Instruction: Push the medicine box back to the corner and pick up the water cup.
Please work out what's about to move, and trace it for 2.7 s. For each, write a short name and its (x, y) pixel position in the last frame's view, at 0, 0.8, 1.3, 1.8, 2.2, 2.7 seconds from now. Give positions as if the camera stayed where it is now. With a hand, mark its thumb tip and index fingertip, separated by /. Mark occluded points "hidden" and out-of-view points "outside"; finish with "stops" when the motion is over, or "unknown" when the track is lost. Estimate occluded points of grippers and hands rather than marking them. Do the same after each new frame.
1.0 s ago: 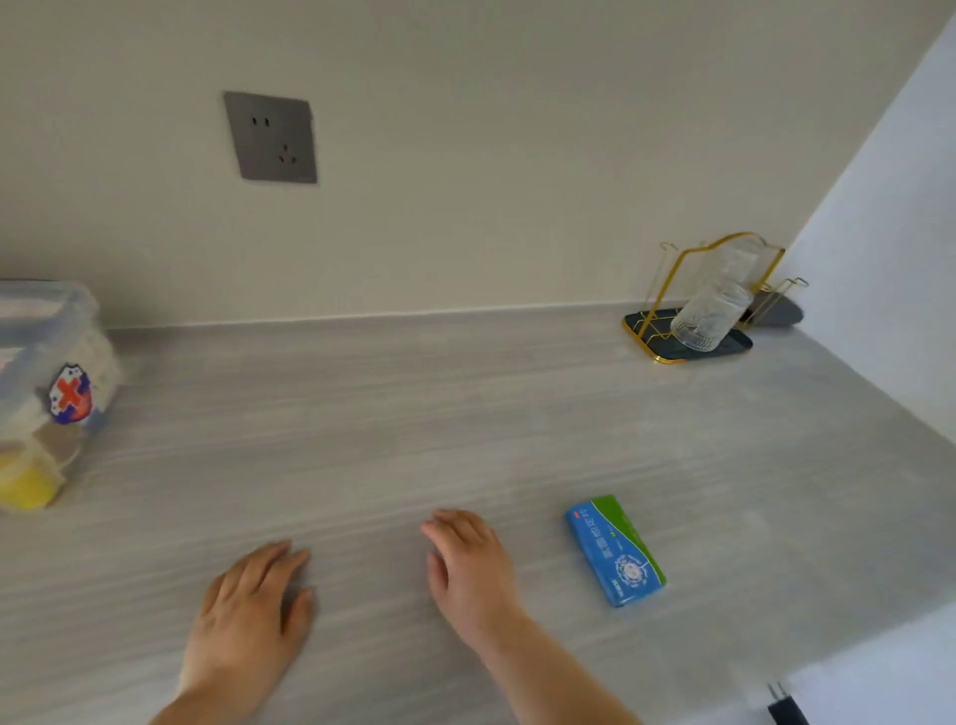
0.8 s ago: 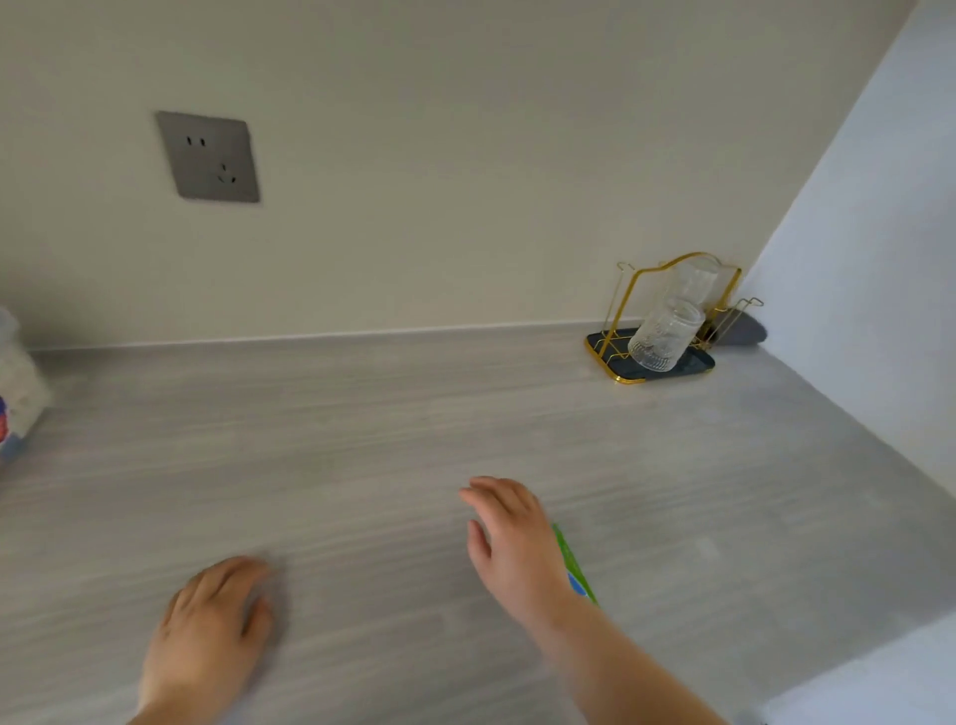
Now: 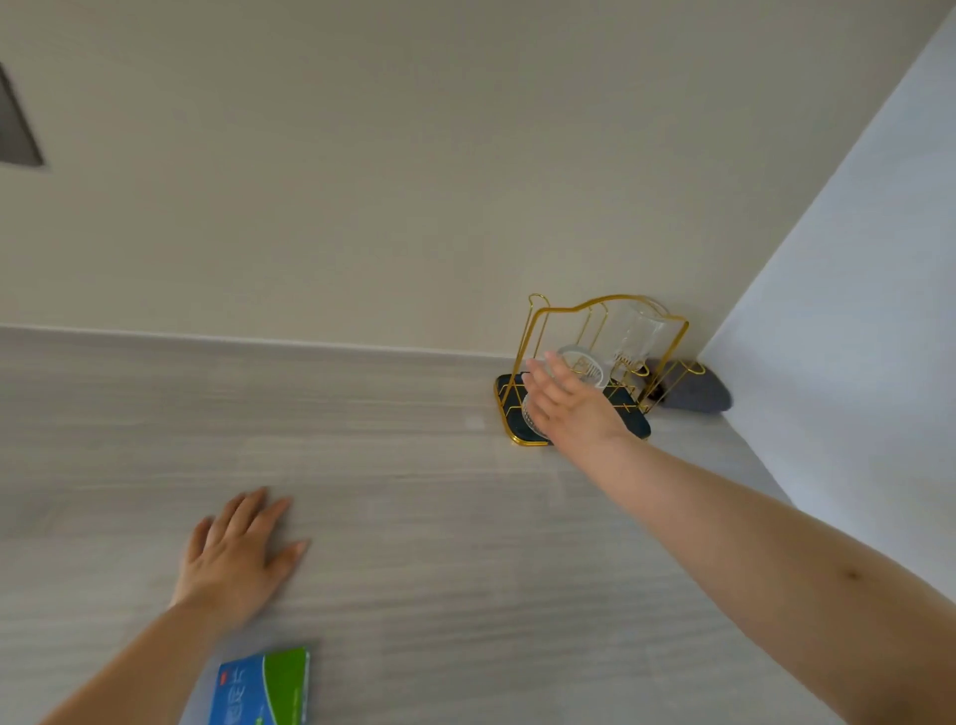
clear textured glass cup: (568, 386) (564, 385) (617, 370) (452, 638) outside outside
left hand: (304, 525)/(284, 478) (305, 524)/(285, 479) (279, 536)/(281, 494) outside/(153, 690) outside outside
right hand: (572, 420)/(523, 388) (578, 404)/(538, 346) (641, 406)/(631, 324) (413, 666)/(482, 578) outside/(407, 684) outside/(414, 682)

